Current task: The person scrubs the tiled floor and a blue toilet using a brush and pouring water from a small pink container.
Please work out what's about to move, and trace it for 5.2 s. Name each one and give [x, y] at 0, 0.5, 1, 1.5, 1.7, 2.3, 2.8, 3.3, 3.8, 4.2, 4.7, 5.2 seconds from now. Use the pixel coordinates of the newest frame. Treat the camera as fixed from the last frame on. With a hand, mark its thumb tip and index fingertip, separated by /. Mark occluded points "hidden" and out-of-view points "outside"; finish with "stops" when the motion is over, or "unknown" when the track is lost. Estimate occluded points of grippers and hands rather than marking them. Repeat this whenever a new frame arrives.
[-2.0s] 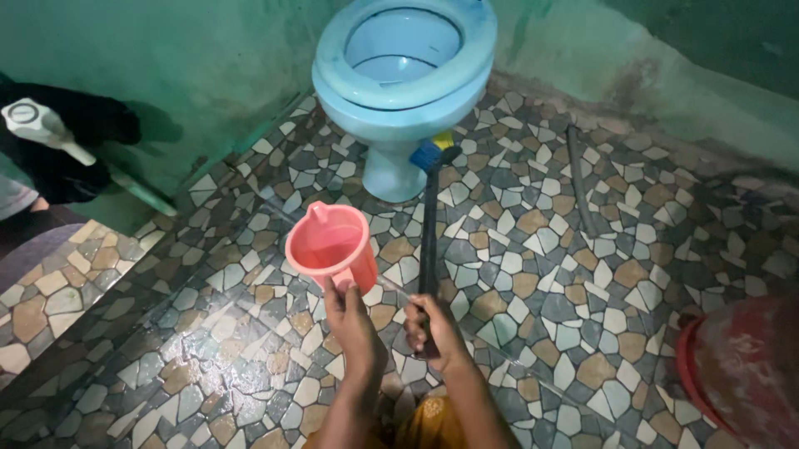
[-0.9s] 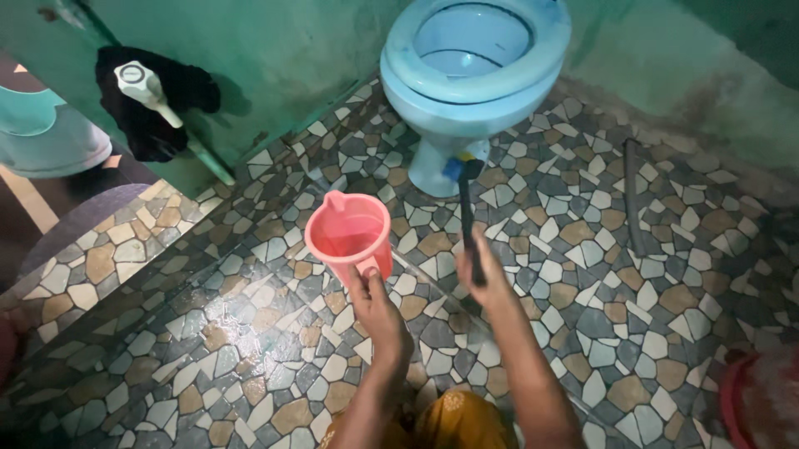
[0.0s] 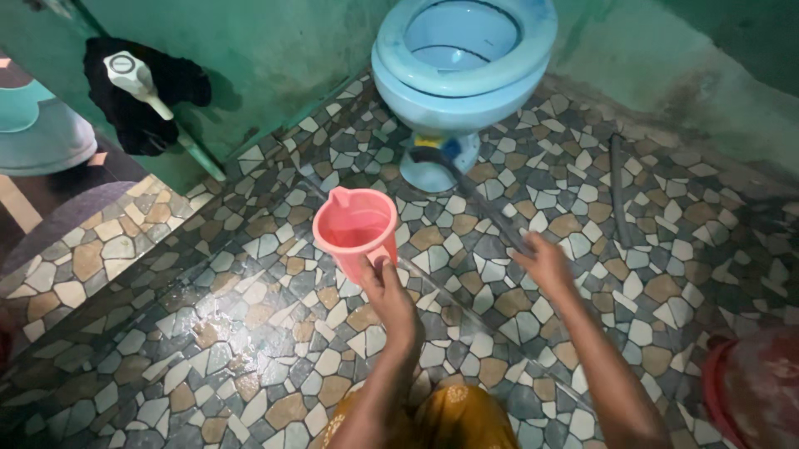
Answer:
small pink plastic mug: [357, 231] [356, 243] [355, 237] [342, 246] [349, 237] [348, 248] [363, 252] [387, 254] [400, 253] [408, 235] stops
black toilet brush with blue and yellow bristles: [474, 197] [432, 181] [406, 174] [405, 164] [434, 188] [423, 211] [458, 195] [470, 213] [464, 213] [479, 175] [476, 165] [486, 158]
left hand: [386, 265]/[365, 255] [394, 267]/[369, 260] [390, 267]/[364, 257] [384, 268]/[357, 263] [386, 267]/[360, 259] [384, 273]/[360, 263] [398, 275]/[375, 267] [418, 285]/[394, 273] [425, 282]/[397, 266] [424, 276]/[407, 263] stops
right hand: [510, 256]/[522, 239] [451, 240]/[461, 239] [413, 219]/[411, 227] [411, 210]/[414, 212] [450, 253]/[453, 254] [438, 244]/[440, 236] [482, 249]/[486, 239] [498, 268]/[499, 260] [464, 240]/[460, 250] [481, 190]/[477, 199] [479, 182]/[473, 197] [485, 168]/[480, 181]

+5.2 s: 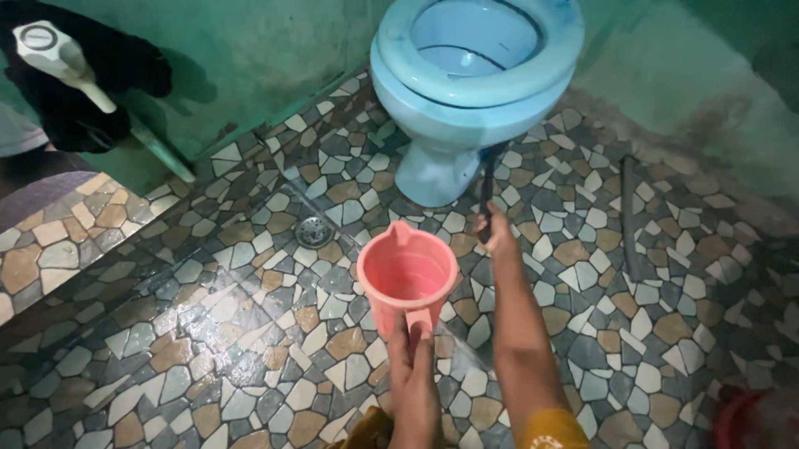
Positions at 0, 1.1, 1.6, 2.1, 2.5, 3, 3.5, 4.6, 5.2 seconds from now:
small pink plastic mug: [407, 277] [413, 280] [407, 292] [437, 269] [455, 229] [459, 212] [472, 203] [440, 197] [443, 234]
black toilet brush with blue and yellow bristles: [487, 187] [482, 194] [466, 216] [490, 216] [488, 197] [510, 187] [505, 189] [488, 202] [571, 161]
left hand: [425, 337]/[402, 310] [430, 327]/[411, 306] [452, 327]/[427, 307] [479, 305]/[448, 290] [469, 268]/[448, 251] [460, 244]/[447, 233] [470, 234]/[459, 228] [453, 228]/[436, 219] [465, 272]/[444, 265]
right hand: [485, 198]/[480, 212] [477, 214]/[468, 224] [465, 240]/[454, 259] [484, 259]/[487, 256] [476, 232]/[485, 222] [516, 220]/[515, 220] [510, 228]/[517, 206] [469, 245]/[477, 240] [538, 208]/[539, 212]

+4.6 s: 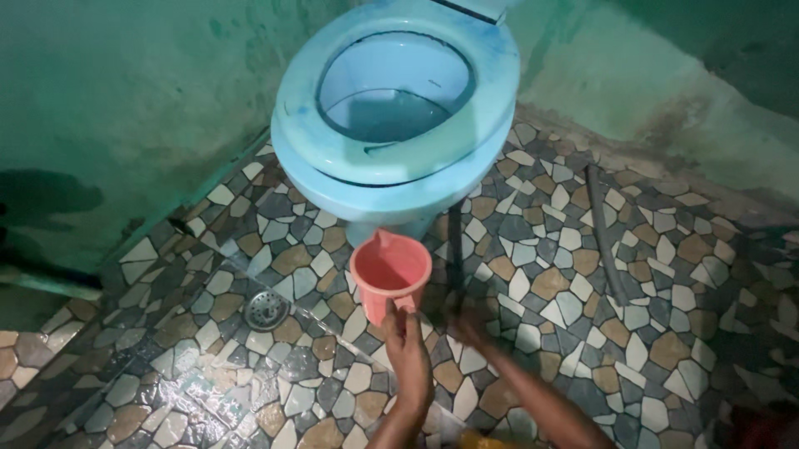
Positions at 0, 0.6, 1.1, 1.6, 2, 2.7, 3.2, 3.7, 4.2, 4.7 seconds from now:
small pink plastic mug: [391, 273] [401, 319] [351, 353] [140, 342] [93, 282] [67, 149] outside outside outside outside
black toilet brush with blue and yellow bristles: [456, 247] [542, 199] [710, 46] outside outside outside outside outside outside [640, 44]
left hand: [410, 314]/[391, 298] [432, 371]/[407, 358] outside/[351, 436] unknown
right hand: [441, 302]/[450, 292] [512, 260]/[514, 263] outside outside outside outside outside outside outside outside/[786, 153]

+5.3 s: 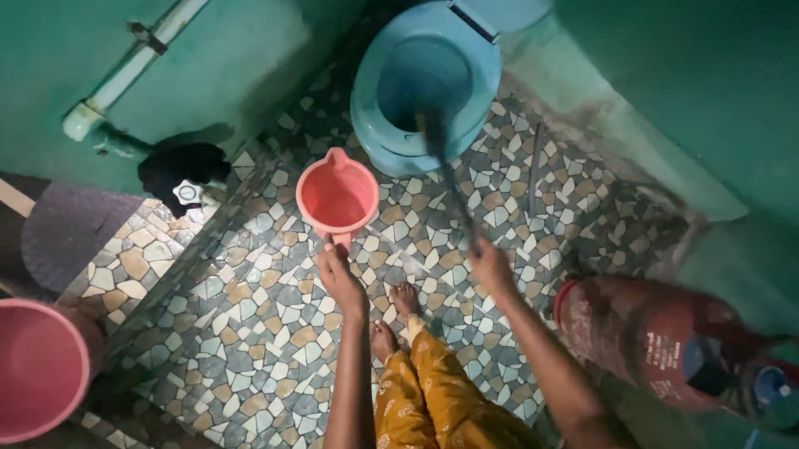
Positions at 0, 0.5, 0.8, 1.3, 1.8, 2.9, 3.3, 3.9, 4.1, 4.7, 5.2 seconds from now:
small pink plastic mug: [337, 197] [317, 225] [311, 223] [330, 222] [363, 211] [377, 187] [357, 172] [372, 180] [381, 168] [421, 86] [329, 258]
black toilet brush with blue and yellow bristles: [452, 185] [419, 195] [385, 169] [470, 209] [463, 196] [468, 137] [515, 83] [531, 69] [534, 80] [507, 108] [388, 180]
left hand: [327, 248]/[331, 233] [307, 277]/[313, 261] [303, 274]/[310, 258] [317, 269]/[324, 255] [345, 255]/[357, 255] [356, 230]/[367, 227] [344, 218]/[349, 211] [369, 199]/[360, 193] [393, 149]/[389, 152] [423, 85]/[414, 90] [336, 264]/[331, 262]
right hand: [467, 247]/[474, 231] [455, 257]/[457, 229] [421, 227]/[422, 205] [484, 269]/[494, 245] [459, 249]/[462, 238] [491, 193]/[503, 170] [510, 155]/[521, 155] [535, 132]/[539, 134] [535, 143]/[544, 142] [513, 179]/[520, 179] [421, 243]/[427, 234]

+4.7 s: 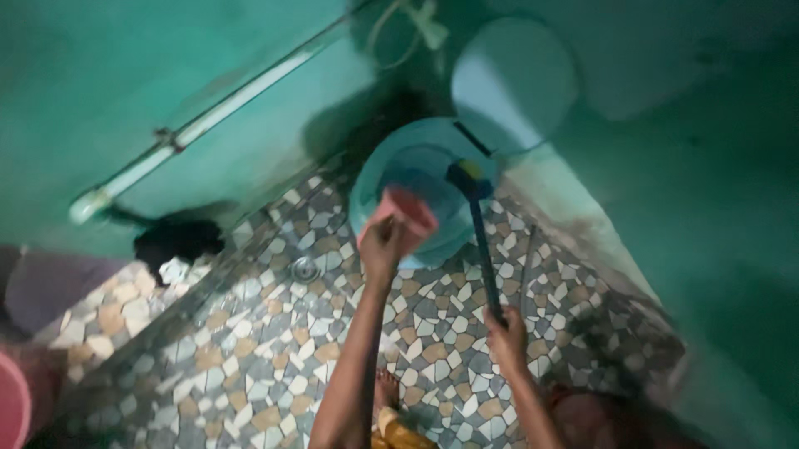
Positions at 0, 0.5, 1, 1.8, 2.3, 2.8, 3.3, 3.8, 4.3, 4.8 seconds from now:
small pink plastic mug: [399, 221] [290, 374] outside outside outside outside outside outside outside outside
black toilet brush with blue and yellow bristles: [482, 243] [361, 300] [286, 417] outside outside outside outside outside outside outside
left hand: [400, 222]/[393, 222] [294, 383]/[292, 377] outside outside outside outside outside outside outside outside
right hand: [484, 313]/[492, 312] [386, 370]/[394, 359] outside/[340, 448] outside outside outside outside outside outside outside

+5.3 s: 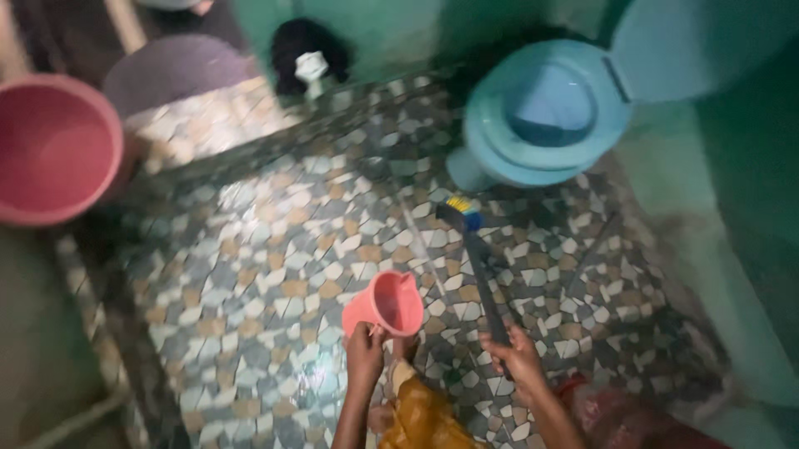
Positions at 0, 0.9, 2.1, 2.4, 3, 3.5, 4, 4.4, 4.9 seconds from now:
small pink plastic mug: [386, 306] [580, 94] [459, 148] [458, 147] [467, 156] [466, 167] [493, 99] [576, 12] [424, 115]
black toilet brush with blue and yellow bristles: [479, 274] [584, 208] [654, 89] [621, 90] [714, 128] [650, 167] [580, 125] [576, 116] [542, 104]
left hand: [380, 325]/[374, 331] [538, 112]/[534, 114] [425, 169]/[425, 179] [426, 169]/[426, 179] [434, 174]/[434, 183] [434, 180]/[432, 188] [517, 103]/[502, 102] [571, 78]/[569, 72] [415, 121]/[404, 129]
right hand: [485, 341]/[489, 325] [596, 259]/[588, 257] [655, 156]/[657, 147] [622, 137]/[622, 135] [686, 214]/[692, 209] [642, 226]/[640, 222] [558, 178]/[566, 170] [576, 157]/[582, 149] [564, 154]/[564, 151]

